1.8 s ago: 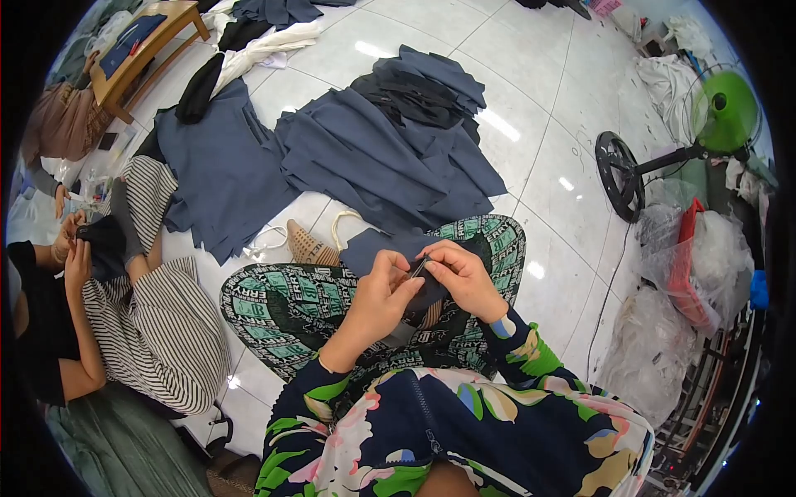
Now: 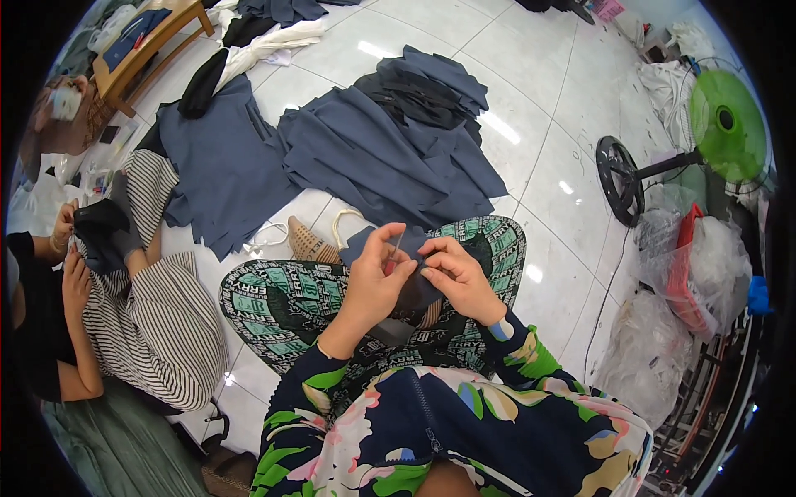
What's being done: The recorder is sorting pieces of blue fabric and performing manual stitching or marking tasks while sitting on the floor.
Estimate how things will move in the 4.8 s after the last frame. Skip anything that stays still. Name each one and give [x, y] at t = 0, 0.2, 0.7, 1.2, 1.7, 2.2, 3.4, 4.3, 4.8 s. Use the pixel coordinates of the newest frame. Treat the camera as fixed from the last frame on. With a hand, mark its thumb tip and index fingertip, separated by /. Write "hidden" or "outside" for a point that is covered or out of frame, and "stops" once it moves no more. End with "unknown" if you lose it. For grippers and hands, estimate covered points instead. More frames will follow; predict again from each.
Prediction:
blue-grey fabric piece with dark lining: [418, 283] [418, 280] [418, 279] [434, 282] [423, 278] [428, 277] [449, 285] [442, 278] [431, 270]
red-handled thread snips: [393, 257] [388, 250] [392, 235] [414, 261] [396, 242] [395, 238] [440, 260] [421, 250] [405, 237]
left hand: [415, 265]/[403, 232] [414, 259]/[401, 230] [415, 250]/[408, 225] [423, 276]/[415, 249] [419, 250]/[416, 255] [413, 245]/[422, 252] [445, 270]/[431, 259] [441, 255]/[430, 248] [428, 238]/[428, 248]
right hand: [429, 271]/[426, 271] [430, 273]/[427, 271] [426, 268]/[428, 267] [436, 250]/[433, 247] [432, 265]/[436, 263] [443, 261]/[439, 259] [452, 259]/[451, 258] [451, 258]/[451, 255] [443, 258]/[444, 252]

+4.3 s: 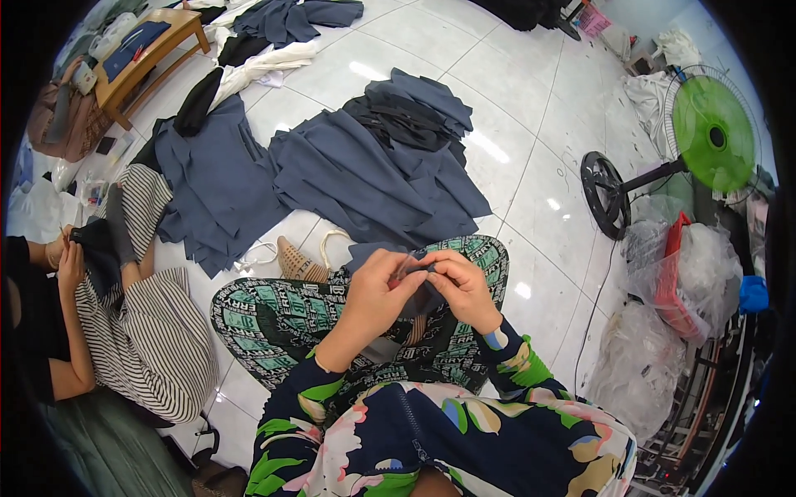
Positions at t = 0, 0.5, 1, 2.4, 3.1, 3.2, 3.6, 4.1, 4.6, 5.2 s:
blue-grey fabric piece with dark lining: [422, 296] [411, 288] [412, 285] [428, 292] [429, 293] [429, 293] [415, 259] [413, 261] [412, 260] [413, 280]
red-handled thread snips: [400, 270] [385, 257] [385, 260] [412, 280] [410, 283] [410, 283] [415, 281] [414, 283] [413, 282] [393, 268]
left hand: [420, 274]/[410, 268] [408, 258]/[408, 267] [411, 265]/[410, 272] [416, 295]/[404, 277] [416, 295]/[402, 278] [417, 296]/[402, 277] [419, 294]/[404, 276] [418, 297]/[402, 276] [417, 295]/[403, 275] [408, 269]/[402, 272]
right hand: [430, 277]/[431, 274] [423, 277]/[424, 271] [419, 279]/[422, 284] [429, 278]/[423, 274] [429, 281]/[427, 278] [429, 281]/[429, 280] [429, 283]/[427, 279] [430, 282]/[427, 280] [427, 283]/[426, 280] [414, 290]/[430, 290]

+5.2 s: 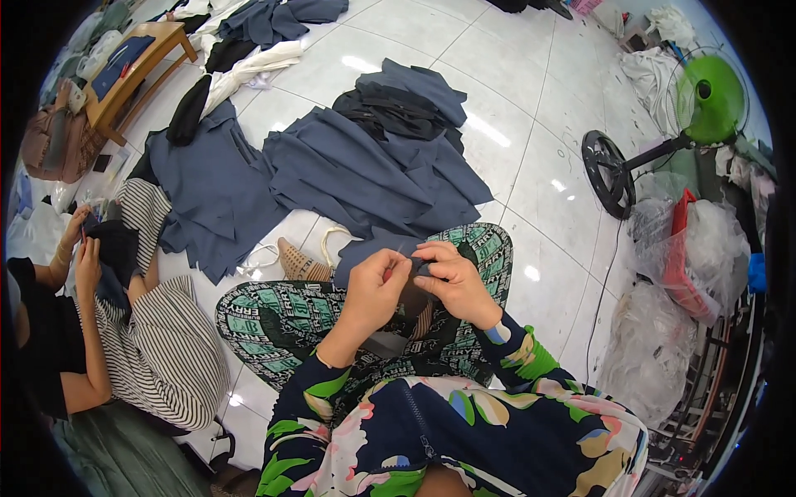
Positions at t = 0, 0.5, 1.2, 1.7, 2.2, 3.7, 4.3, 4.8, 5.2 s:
blue-grey fabric piece with dark lining: [414, 273] [415, 280] [408, 254] [410, 255] [428, 276] [417, 279] [428, 284] [429, 299] [431, 300]
red-handled thread snips: [393, 262] [387, 254] [416, 276] [419, 274] [407, 270] [387, 266] [411, 276] [422, 286] [424, 285]
left hand: [409, 263]/[403, 266] [401, 264]/[405, 266] [422, 288]/[406, 273] [424, 283]/[413, 272] [422, 282]/[414, 269] [408, 262]/[404, 267] [415, 291]/[405, 267] [423, 298]/[410, 284] [423, 293]/[413, 283]
right hand: [417, 283]/[433, 282] [424, 282]/[425, 283] [430, 274]/[428, 274] [430, 275]/[441, 282] [432, 274]/[433, 274] [429, 276]/[431, 275] [437, 281]/[430, 281] [434, 287]/[428, 284] [434, 289]/[429, 284]

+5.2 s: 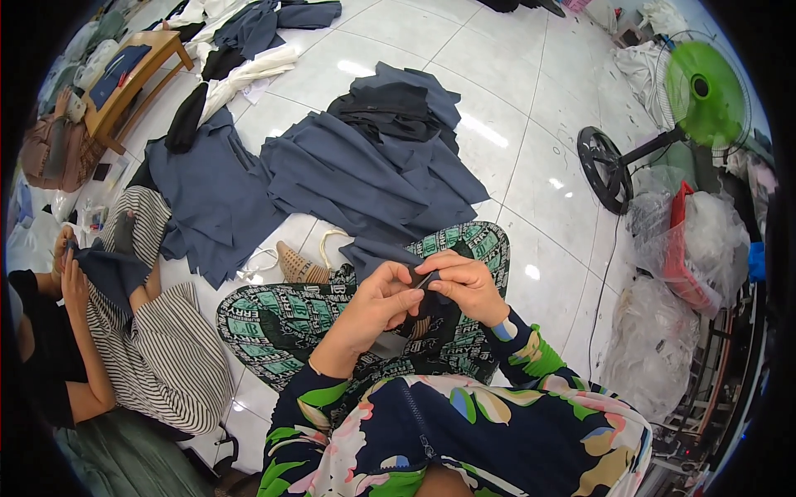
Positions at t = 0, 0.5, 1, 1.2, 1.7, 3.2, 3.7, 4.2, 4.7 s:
blue-grey fabric piece with dark lining: [428, 298] [413, 268] [411, 278] [411, 281] [412, 274] [420, 274] [429, 282] [420, 278] [410, 278]
red-handled thread snips: [420, 283] [375, 277] [380, 255] [385, 241] [380, 268] [391, 284] hidden hidden hidden
left hand: [419, 291]/[409, 282] [409, 284]/[398, 254] [402, 258]/[395, 262] [396, 249]/[389, 244] [406, 266]/[402, 262] [413, 278]/[412, 268] [423, 276]/[420, 274] [410, 269]/[407, 270] [388, 262]/[384, 264]
right hand: [431, 288]/[426, 283] [434, 286]/[434, 284] [435, 284]/[435, 286] [435, 274]/[427, 276] [433, 275]/[428, 252] [448, 286]/[432, 264] [444, 290]/[431, 252] stops

